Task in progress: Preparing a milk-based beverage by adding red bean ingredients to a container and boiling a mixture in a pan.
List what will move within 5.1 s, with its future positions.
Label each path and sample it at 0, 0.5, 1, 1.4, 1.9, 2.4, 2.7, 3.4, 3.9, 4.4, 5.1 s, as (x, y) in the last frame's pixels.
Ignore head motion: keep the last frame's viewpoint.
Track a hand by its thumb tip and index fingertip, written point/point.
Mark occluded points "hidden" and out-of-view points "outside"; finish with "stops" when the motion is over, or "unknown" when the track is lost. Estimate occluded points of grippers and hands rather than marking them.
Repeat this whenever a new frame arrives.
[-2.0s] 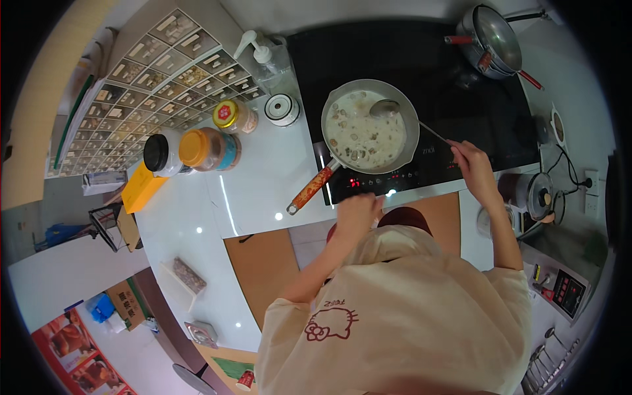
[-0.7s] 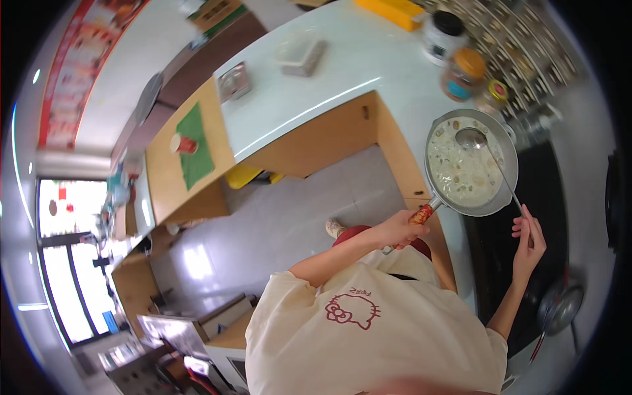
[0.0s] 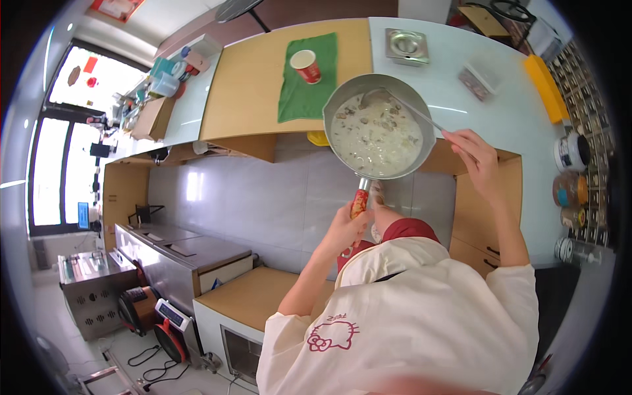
metal saucepan with red patterned handle: (379, 126) (269, 81) (260, 59) (267, 53) (257, 58) (244, 64) (245, 61) (261, 52) (267, 49) (257, 56) (255, 57)
steel ladle: (401, 103) (294, 55) (276, 31) (279, 26) (292, 27) (303, 58) (286, 32) (269, 42) (277, 33) (306, 39) (270, 30)
left hand: (373, 212)/(365, 214) (273, 137)/(270, 142) (253, 104)/(251, 107) (252, 97)/(251, 101) (249, 98)/(246, 102) (240, 102)/(238, 105) (240, 102)/(238, 105) (248, 96)/(246, 99) (252, 94)/(249, 97) (249, 97)/(247, 100) (246, 99)/(243, 102)
right hand: (457, 146)/(447, 130) (321, 46)/(316, 50) (300, 5)/(299, 18) (302, 0)/(301, 14) (318, 1)/(317, 14) (319, 78)/(311, 69) (311, 43)/(305, 39) (291, 25)/(288, 35) (304, 11)/(301, 23) (328, 26)/(325, 34) (297, 48)/(287, 37)

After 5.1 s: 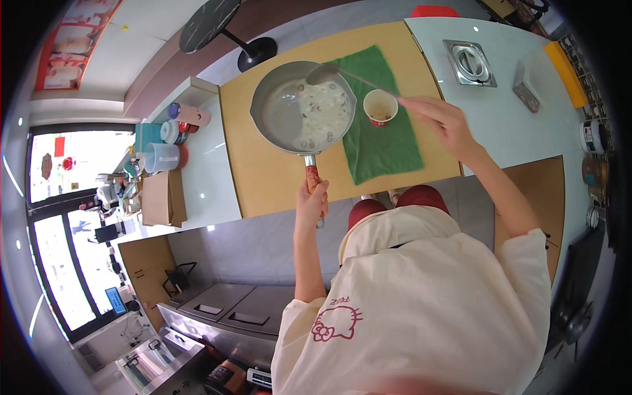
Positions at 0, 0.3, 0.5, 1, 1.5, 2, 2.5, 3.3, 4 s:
metal saucepan with red patterned handle: (303, 108) (307, 105) (313, 103) (322, 100) (315, 102) (300, 107) (305, 105) (321, 96) (302, 103)
steel ladle: (359, 80) (354, 82) (370, 90) (380, 87) (406, 88) (403, 117) (369, 82) (376, 92) (413, 99)
left hand: (327, 182)/(322, 185) (331, 184)/(326, 188) (333, 183)/(328, 186) (340, 182)/(334, 185) (334, 175)/(329, 178) (324, 176)/(320, 179) (326, 180)/(321, 183) (337, 177)/(331, 181) (324, 174)/(318, 177)
right hand: (417, 116)/(403, 101) (389, 101)/(373, 92) (400, 80)/(389, 80) (422, 58)/(410, 71) (452, 66)/(439, 76) (432, 151)/(422, 139) (420, 101)/(406, 90) (418, 64)/(406, 75) (450, 98)/(440, 98)

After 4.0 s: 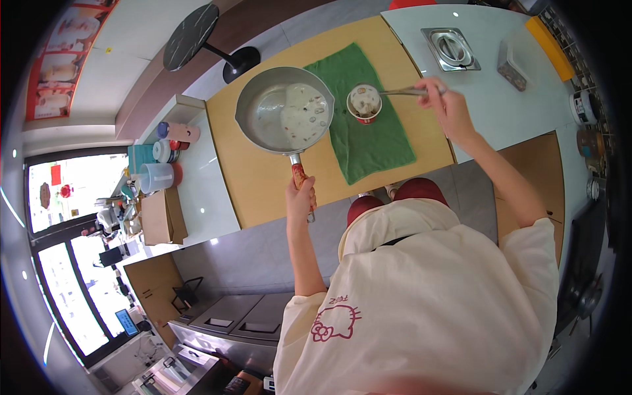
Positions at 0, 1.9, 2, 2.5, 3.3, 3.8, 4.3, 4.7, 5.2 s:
metal saucepan with red patterned handle: (284, 111) (301, 100) (302, 98) (291, 101) (291, 100) (299, 95) (297, 99) (290, 103) (296, 98)
steel ladle: (393, 93) (363, 93) (366, 87) (386, 80) (352, 84) (358, 98) (384, 80) (387, 106) (346, 80)
left hand: (314, 178)/(308, 181) (325, 182)/(320, 186) (325, 180)/(320, 184) (316, 173)/(310, 178) (314, 176)/(308, 181) (323, 175)/(317, 180) (320, 173)/(315, 177) (313, 175)/(309, 179) (316, 176)/(311, 181)
right hand: (430, 87)/(420, 88) (407, 66)/(395, 74) (410, 59)/(399, 68) (435, 54)/(423, 62) (404, 104)/(391, 96) (396, 70)/(387, 80) (432, 56)/(421, 63) (421, 126)/(411, 117) (389, 109)/(375, 99)

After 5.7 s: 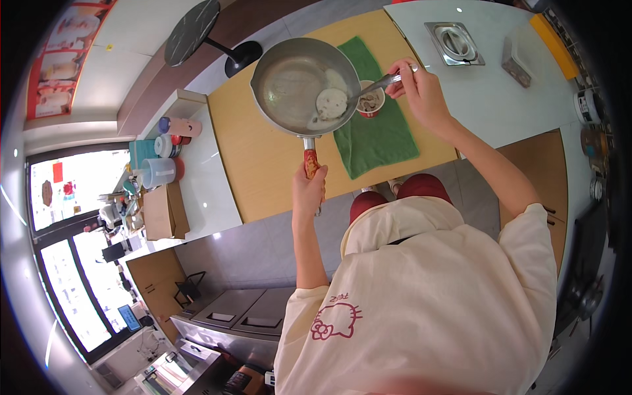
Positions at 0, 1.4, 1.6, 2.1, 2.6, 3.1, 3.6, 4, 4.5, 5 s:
metal saucepan with red patterned handle: (305, 87) (305, 81) (318, 77) (338, 73) (357, 78) (312, 71) (274, 186) (310, 348) (398, 384) (407, 365)
steel ladle: (363, 93) (405, 75) (404, 76) (409, 83) (407, 100) (418, 60) (301, 207) (311, 341) (395, 385) (400, 372)
left hand: (325, 167)/(321, 172) (315, 159)/(313, 171) (319, 156)/(317, 169) (330, 153)/(319, 157) (331, 159)/(318, 158) (321, 153)/(319, 163) (336, 236)/(341, 245) (359, 338)/(367, 336) (415, 368)/(422, 363) (418, 351)/(422, 345)
right hand: (402, 67)/(392, 75) (452, 113)/(441, 103) (453, 116)/(442, 105) (447, 130)/(437, 115) (440, 132)/(425, 121) (461, 88)/(445, 75) (341, 180)/(325, 168) (366, 258)/(356, 256) (359, 333)/(355, 331) (376, 355)/(373, 354)

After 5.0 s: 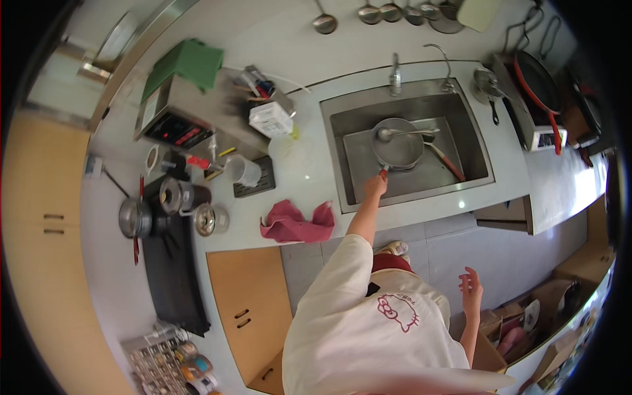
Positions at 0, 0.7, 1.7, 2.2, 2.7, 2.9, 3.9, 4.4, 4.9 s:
steel ladle: (406, 132) (411, 144) stops
clear plastic measuring jug: (243, 171) (243, 171) (243, 171) (243, 171) (253, 167) (244, 174) outside stops
left hand: (387, 178)/(381, 183) (265, 209)/(270, 215) (210, 171)/(207, 163) (206, 169)/(206, 157) (187, 210)/(187, 202) (239, 234)/(242, 225) (343, 220)/(356, 207) (356, 222)/(366, 208) (381, 252)/(394, 243)
right hand: (465, 278)/(467, 270) (409, 271)/(408, 267) (302, 250)/(300, 243) (293, 251)/(293, 245) (261, 182)/(266, 177) (255, 184)/(258, 186) outside outside outside

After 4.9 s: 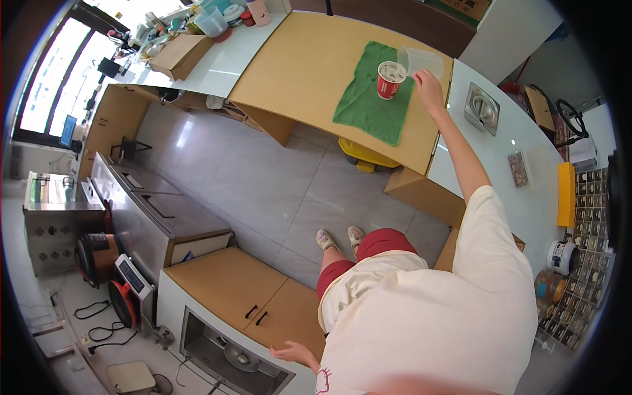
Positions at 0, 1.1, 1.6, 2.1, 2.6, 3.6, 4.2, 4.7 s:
clear plastic measuring jug: (420, 64) (424, 55) (336, 99) outside outside hidden hidden hidden
left hand: (286, 347)/(271, 349) (296, 331)/(280, 333) (321, 361)/(314, 362) (380, 393)/(388, 388) (412, 382)/(417, 373) (368, 223)/(363, 226) (398, 99)/(375, 76) (391, 94)/(373, 76)
right hand: (412, 76)/(414, 77) (419, 64)/(419, 64) (366, 84)/(363, 96) (292, 392)/(301, 389) outside (400, 146)/(403, 138) (380, 103)/(383, 83) (375, 97)/(377, 82)

